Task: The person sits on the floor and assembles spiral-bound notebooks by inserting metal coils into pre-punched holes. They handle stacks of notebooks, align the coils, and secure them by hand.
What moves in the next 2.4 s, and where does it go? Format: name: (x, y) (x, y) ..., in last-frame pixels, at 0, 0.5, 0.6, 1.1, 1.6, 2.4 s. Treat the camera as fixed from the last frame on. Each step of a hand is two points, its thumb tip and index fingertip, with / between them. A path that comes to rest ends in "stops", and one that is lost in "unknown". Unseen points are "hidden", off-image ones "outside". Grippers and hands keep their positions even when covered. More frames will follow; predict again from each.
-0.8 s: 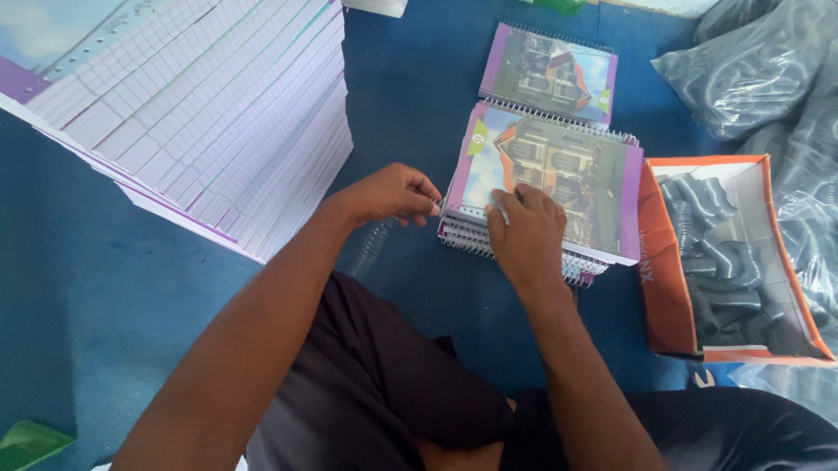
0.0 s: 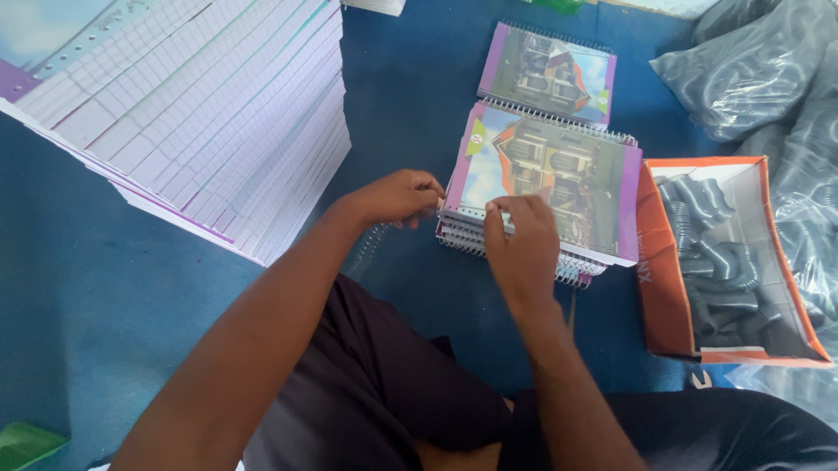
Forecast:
metal spiral coil: (376, 237) (383, 237) (383, 237) (393, 234) (397, 223) (393, 229)
left hand: (436, 200)/(441, 202) (444, 200)/(437, 215) (444, 200)/(438, 213) (451, 210)/(435, 190) (430, 182)/(422, 157) (442, 215)/(443, 198)
right hand: (491, 210)/(497, 208) (469, 207)/(461, 221) stops

